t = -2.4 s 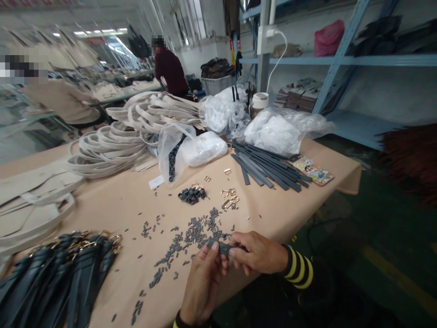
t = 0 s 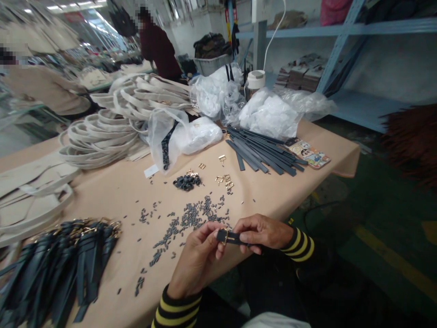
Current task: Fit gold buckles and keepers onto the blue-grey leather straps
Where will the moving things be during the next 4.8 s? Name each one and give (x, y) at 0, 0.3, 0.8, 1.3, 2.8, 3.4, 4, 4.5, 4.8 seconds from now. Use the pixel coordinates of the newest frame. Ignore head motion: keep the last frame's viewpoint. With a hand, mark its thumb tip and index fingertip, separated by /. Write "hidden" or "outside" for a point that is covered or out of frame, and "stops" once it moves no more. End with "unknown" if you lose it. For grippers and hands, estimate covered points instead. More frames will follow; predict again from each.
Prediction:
blue-grey leather strap: (232, 238) (220, 233) (217, 235) (219, 235) (211, 252) (214, 270) (206, 242) (207, 216) (203, 217)
gold buckle: (227, 236) (228, 237) (225, 238) (226, 238) hidden (206, 258) (194, 243) (184, 225) (184, 223)
left hand: (223, 231)/(224, 231) (229, 232)/(227, 235) (219, 237)/(224, 242) (223, 238)/(224, 240) (215, 255)/(217, 255) (208, 262)/(208, 261) (198, 240)/(196, 247) (191, 220)/(195, 231) (189, 219)/(193, 230)
right hand: (239, 239)/(235, 241) (231, 238)/(228, 233) (229, 240)/(229, 241) (229, 239)/(231, 237) unknown

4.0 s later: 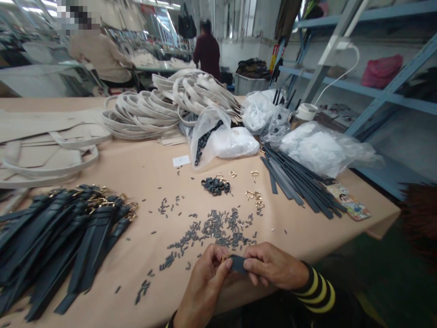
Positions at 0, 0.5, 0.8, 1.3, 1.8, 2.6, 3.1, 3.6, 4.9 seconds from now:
blue-grey leather strap: (238, 263) (241, 233) (237, 232) (235, 228) (236, 240) (249, 242) (249, 242) (253, 252) (250, 274)
gold buckle: (225, 260) (212, 233) (212, 231) (212, 231) (214, 248) (223, 266) (232, 278) (225, 273) (235, 290)
blue-grey keeper loop: hidden (237, 232) (236, 231) (236, 227) (236, 244) hidden hidden hidden hidden
blue-grey keeper loop: hidden hidden (225, 184) (240, 202) (243, 241) (245, 261) (249, 263) (248, 274) (246, 286)
left hand: (231, 258)/(225, 265) (223, 230)/(222, 243) (221, 228)/(220, 242) (221, 229)/(220, 240) (226, 245)/(224, 254) (237, 262)/(235, 271) (243, 272)/(242, 283) (237, 271)/(237, 284) (252, 293)/(249, 290)
right hand: (245, 265)/(252, 280) (231, 197)/(234, 201) (224, 185)/(229, 187) (240, 204)/(241, 203) (243, 247)/(241, 243) (249, 266)/(246, 262) (249, 271)/(250, 266) (254, 282)/(251, 290) (252, 290)/(254, 293)

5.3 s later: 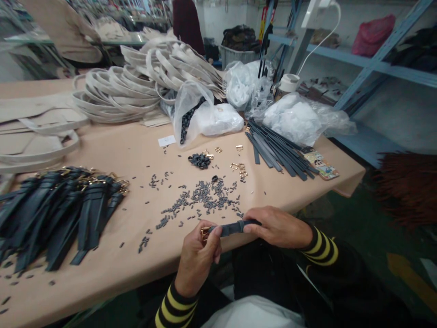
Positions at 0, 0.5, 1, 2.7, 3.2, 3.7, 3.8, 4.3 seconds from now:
blue-grey leather strap: (234, 228) (233, 235) (237, 239) (110, 182) stops
blue-grey leather strap: hidden hidden hidden (242, 174) (248, 203) (222, 222) (225, 225) (222, 223)
left hand: (219, 227)/(216, 235) (227, 232)/(224, 240) (229, 243)/(232, 241) unknown
right hand: (247, 228)/(245, 224) (240, 238)/(251, 250) (233, 243)/(238, 253) (243, 174)/(246, 179) (244, 214)/(247, 224) (230, 225)/(232, 226) stops

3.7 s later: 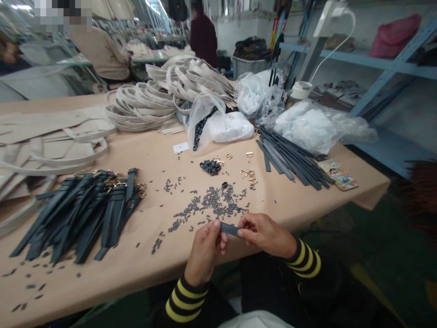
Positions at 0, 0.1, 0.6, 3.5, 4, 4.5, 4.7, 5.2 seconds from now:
blue-grey leather strap: (231, 230) (234, 233) (231, 230) (248, 218) (244, 228) (242, 231) stops
blue-grey keeper loop: (225, 186) (225, 186) (225, 186) (239, 235) (231, 232) (234, 231) (237, 232) (240, 233)
left hand: (221, 221)/(225, 236) (221, 220)/(224, 235) (220, 219)/(223, 227) (244, 231)/(242, 232) (232, 228)/(233, 227) (231, 231)/(233, 230) (233, 234)/(236, 231) (235, 234)/(236, 231)
right hand: (239, 233)/(241, 234) (237, 235)/(239, 235) (239, 235)/(238, 234) (240, 226)/(237, 226) (249, 231)/(254, 245) (247, 230)/(252, 239) (247, 234)/(253, 241) (247, 234)/(254, 242)

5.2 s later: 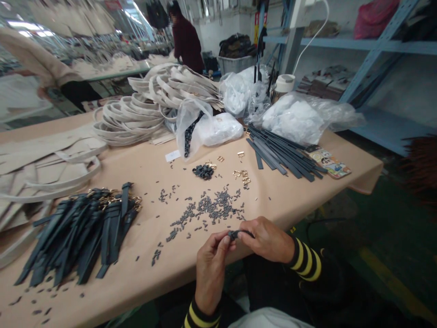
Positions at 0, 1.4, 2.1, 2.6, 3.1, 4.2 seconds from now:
blue-grey leather strap: (239, 234) (243, 195) (249, 190) (243, 215) (245, 221) (243, 237)
gold buckle: hidden (208, 160) (232, 184) (235, 219) (233, 238) (230, 233)
left hand: (229, 237)/(231, 234) (214, 169)/(217, 171) (231, 186)/(229, 189) (236, 227)/(236, 234) (233, 237)/(239, 236) (230, 227)/(232, 222)
right hand: (241, 235)/(249, 242) (244, 193)/(244, 200) (241, 195)/(242, 198) (235, 224)/(236, 231) (240, 231)/(242, 236) (253, 239)/(247, 244)

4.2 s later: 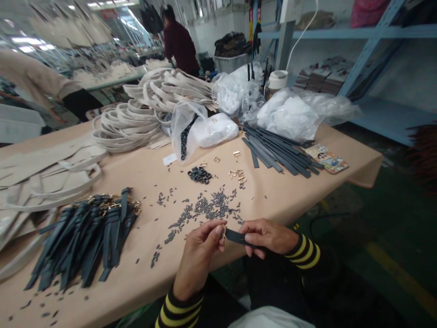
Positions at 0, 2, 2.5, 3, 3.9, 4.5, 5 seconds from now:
blue-grey leather strap: (236, 237) hidden hidden (240, 259) (230, 233) (223, 197) (218, 197)
gold buckle: (224, 233) hidden hidden hidden (217, 230) (204, 202) (203, 203)

